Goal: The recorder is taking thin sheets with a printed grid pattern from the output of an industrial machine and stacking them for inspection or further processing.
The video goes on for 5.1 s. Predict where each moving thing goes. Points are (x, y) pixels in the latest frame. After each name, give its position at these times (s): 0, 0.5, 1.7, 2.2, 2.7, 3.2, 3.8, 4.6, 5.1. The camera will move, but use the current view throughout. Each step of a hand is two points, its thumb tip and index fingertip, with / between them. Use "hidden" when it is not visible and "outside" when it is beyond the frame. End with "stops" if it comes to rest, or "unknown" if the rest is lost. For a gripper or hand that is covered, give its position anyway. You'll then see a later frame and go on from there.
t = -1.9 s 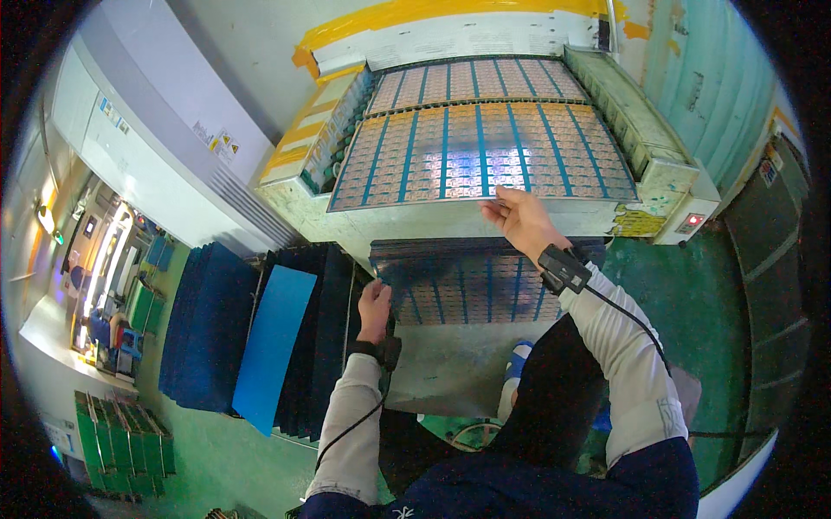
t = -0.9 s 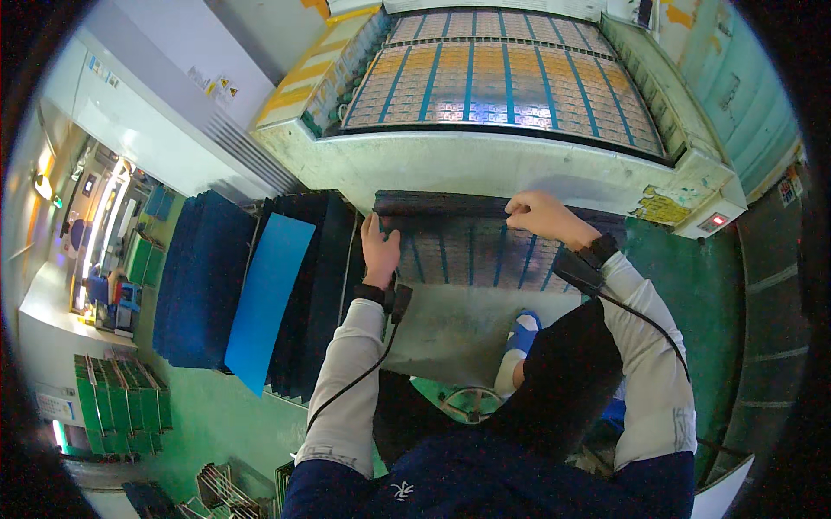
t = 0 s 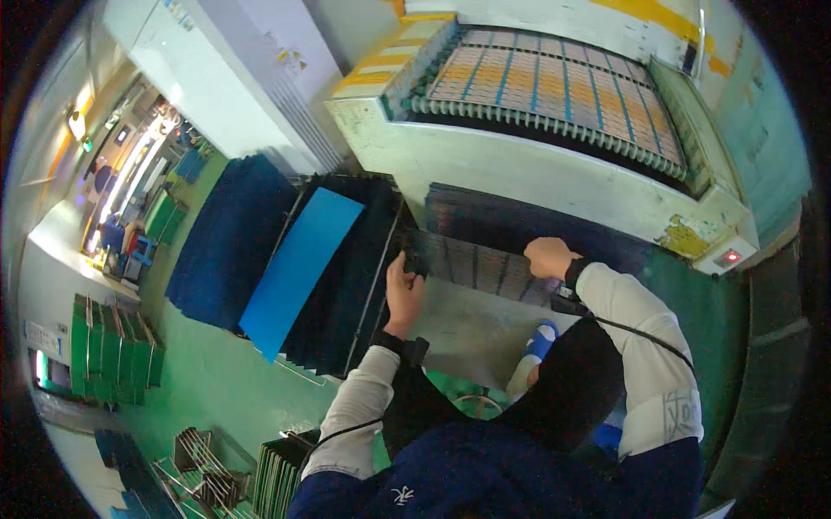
copper grid sheet with blue stripes: (491, 269) (493, 166) (540, 133) (550, 130) (546, 117) (540, 107) (563, 88) stops
left hand: (418, 278)/(405, 256) (441, 330)/(434, 326) (422, 350)/(425, 351) (435, 348)/(434, 346) (432, 352)/(432, 349) (418, 353)/(420, 357) (444, 236)/(432, 219) (434, 238)/(424, 225) (449, 221)/(437, 202)
right hand: (539, 265)/(537, 262) (570, 174)/(571, 178) (567, 181)/(562, 184) (577, 171)/(570, 177) (574, 158)/(566, 164) (570, 148)/(557, 153) (550, 220)/(549, 222) (554, 241)/(554, 230) (563, 243)/(565, 235)

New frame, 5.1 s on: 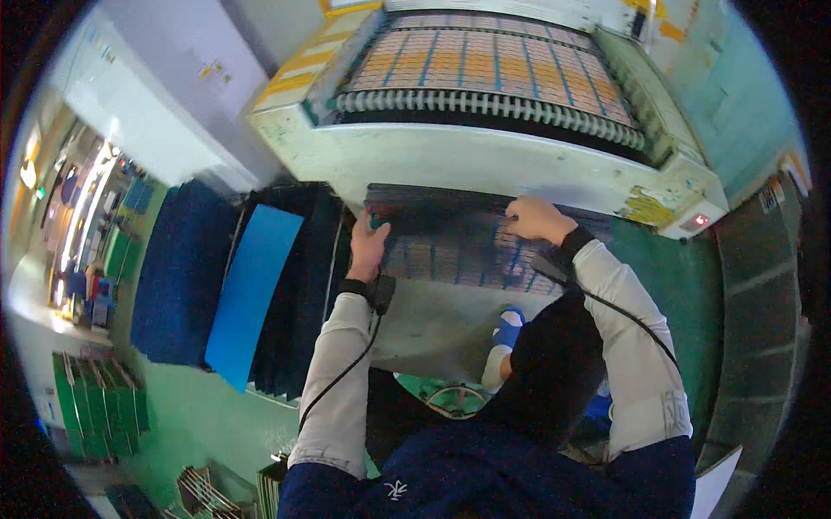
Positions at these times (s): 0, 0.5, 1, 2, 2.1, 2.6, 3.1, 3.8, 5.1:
copper grid sheet with blue stripes: (474, 247) (491, 247) (493, 248) (470, 260) (463, 229) (487, 94) (482, 97) (484, 38) (484, 38)
copper grid sheet with blue stripes: hidden hidden hidden hidden hidden (478, 242) (478, 242) (478, 242) (478, 267)
left hand: (387, 225)/(372, 207) (380, 226)/(368, 212) (375, 227)/(367, 212) (371, 377)/(373, 374) (368, 374)/(370, 369) (367, 372)/(368, 373) (364, 376)/(367, 375) (375, 256)/(368, 248) (372, 281)/(365, 271)
right hand: (513, 229)/(513, 220) (599, 251)/(603, 242) (594, 259)/(603, 249) (507, 266)/(510, 261) (536, 248)/(540, 246) (504, 158)/(493, 161) (475, 133)/(467, 142) (541, 204)/(534, 209) (589, 282)/(595, 278)

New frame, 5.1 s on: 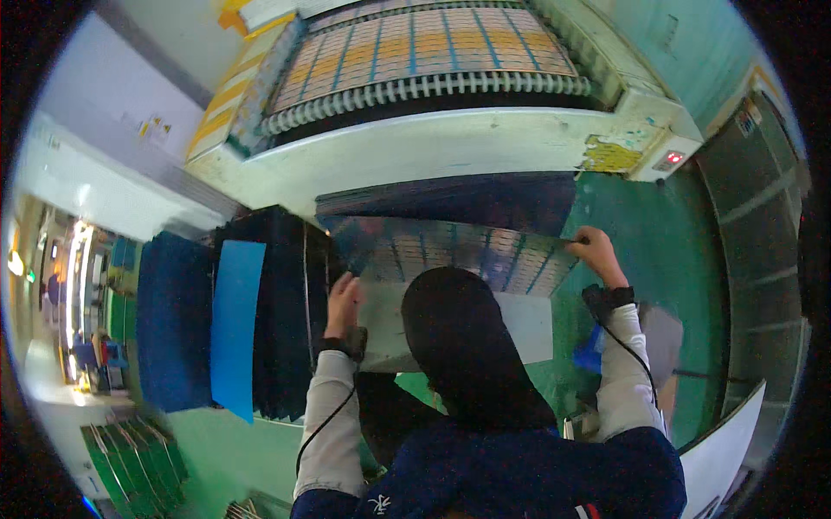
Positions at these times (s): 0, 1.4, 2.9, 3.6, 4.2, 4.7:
copper grid sheet with blue stripes: (448, 253) (424, 113) (417, 17) stops
copper grid sheet with blue stripes: hidden (438, 234) (438, 234) (456, 223) (455, 236) (437, 254)
left hand: (355, 282)/(348, 272) (376, 362)/(384, 363) (364, 350)/(361, 347) (350, 231)/(339, 216) (343, 242)/(329, 233) (339, 263)/(335, 266)
right hand: (571, 247)/(577, 242) (472, 167)/(460, 167) (468, 137)/(453, 150) (572, 222)/(579, 205) (579, 238)/(587, 223) (516, 238)/(517, 205)

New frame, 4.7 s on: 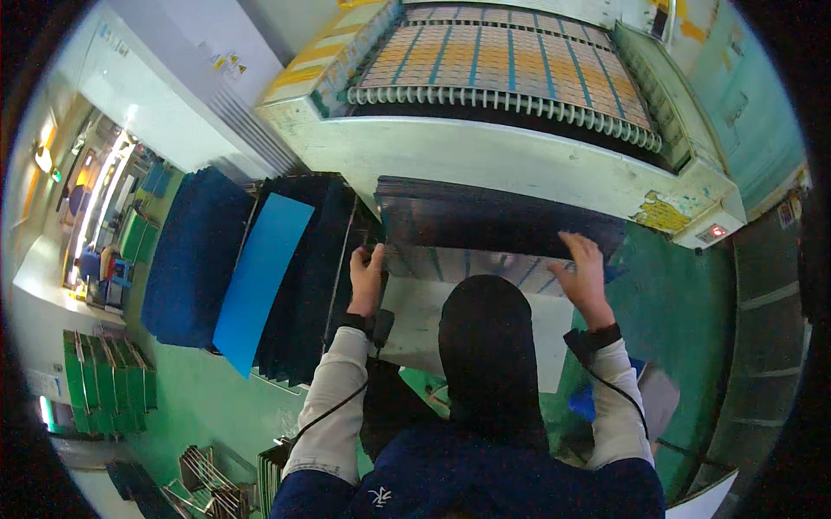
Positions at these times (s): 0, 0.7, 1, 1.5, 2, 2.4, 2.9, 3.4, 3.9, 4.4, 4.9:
copper grid sheet with blue stripes: (483, 263) (464, 282) (481, 267) (497, 115) (495, 110) (491, 100) (512, 75) stops
copper grid sheet with blue stripes: hidden hidden hidden (483, 235) (483, 235) (483, 235) (483, 235) (498, 244) (497, 250) (485, 271) (475, 274)
left hand: (379, 247)/(373, 249) (381, 285)/(368, 274) (383, 321)/(383, 319) (374, 349)/(380, 353) (380, 349)/(385, 353) (379, 308)/(382, 314) (399, 220)/(390, 209) (398, 218)/(387, 203) (383, 225)/(372, 215) (370, 250)/(362, 246) (387, 274)/(380, 267)
right hand: (557, 266)/(566, 236) (532, 285)/(532, 283) (557, 273)/(557, 267) (532, 189)/(528, 184) (510, 164)/(504, 165) (500, 151)/(489, 162) (524, 161)/(510, 169) (617, 260)/(628, 250) (605, 272)/(616, 260) (595, 283)/(615, 259) (543, 283)/(542, 281)

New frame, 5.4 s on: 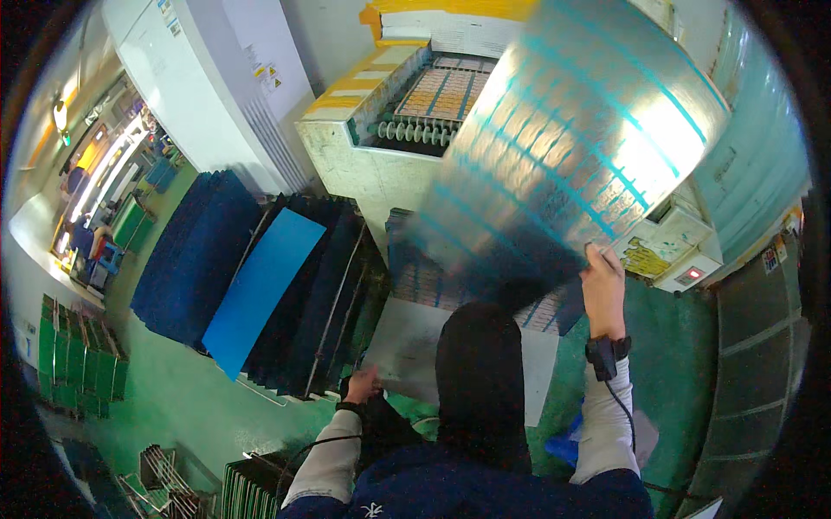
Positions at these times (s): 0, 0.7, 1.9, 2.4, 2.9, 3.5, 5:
copper grid sheet with blue stripes: (565, 162) (512, 167) (513, 156) (522, 85) stops
copper grid sheet with blue stripes: hidden (491, 267) (491, 267) (487, 271) (488, 278) (488, 288) (540, 150)
left hand: (375, 370)/(377, 373) (379, 374)/(381, 378) (386, 302)/(384, 298) (403, 249)/(391, 234) (402, 248)/(391, 232) (386, 270)/(376, 256) (382, 365)/(386, 367)
right hand: (583, 261)/(585, 253) (526, 223)/(519, 226) (524, 192)/(512, 198) (589, 255)/(585, 251) (595, 297)/(608, 283) (593, 299)/(613, 281) (602, 216)/(604, 211)

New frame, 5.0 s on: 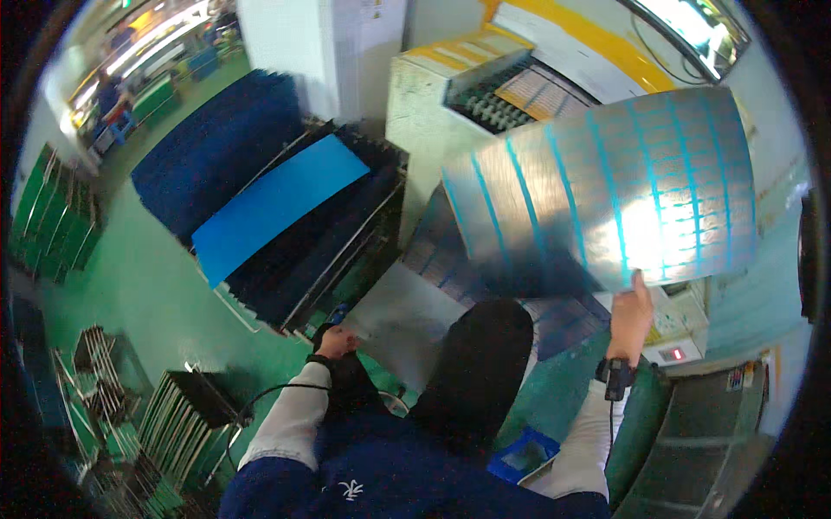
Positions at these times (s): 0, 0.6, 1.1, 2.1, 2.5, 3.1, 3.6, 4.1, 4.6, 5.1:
copper grid sheet with blue stripes: (604, 201) (569, 182) (595, 182) (623, 185) stops
copper grid sheet with blue stripes: hidden (527, 269) (527, 269) (548, 284) (543, 292) (541, 298) (514, 317) (595, 222) (637, 232) (627, 209)
left hand: (352, 331)/(355, 335) (334, 338)/(333, 339) (348, 331)/(348, 334) (422, 226)/(418, 213) (424, 224)/(418, 208) (411, 238)/(400, 219) (387, 262)/(383, 249) (360, 304)/(358, 298) (366, 312)/(366, 309) (368, 300)/(370, 301)
right hand: (626, 281)/(627, 278) (582, 251)/(575, 247) (590, 239)/(582, 239) (606, 334)/(606, 330) (570, 349)/(583, 344) (575, 352)/(600, 347) (513, 331)/(518, 320) (594, 317)/(589, 319) (579, 268)/(570, 267) (564, 243)/(553, 243)

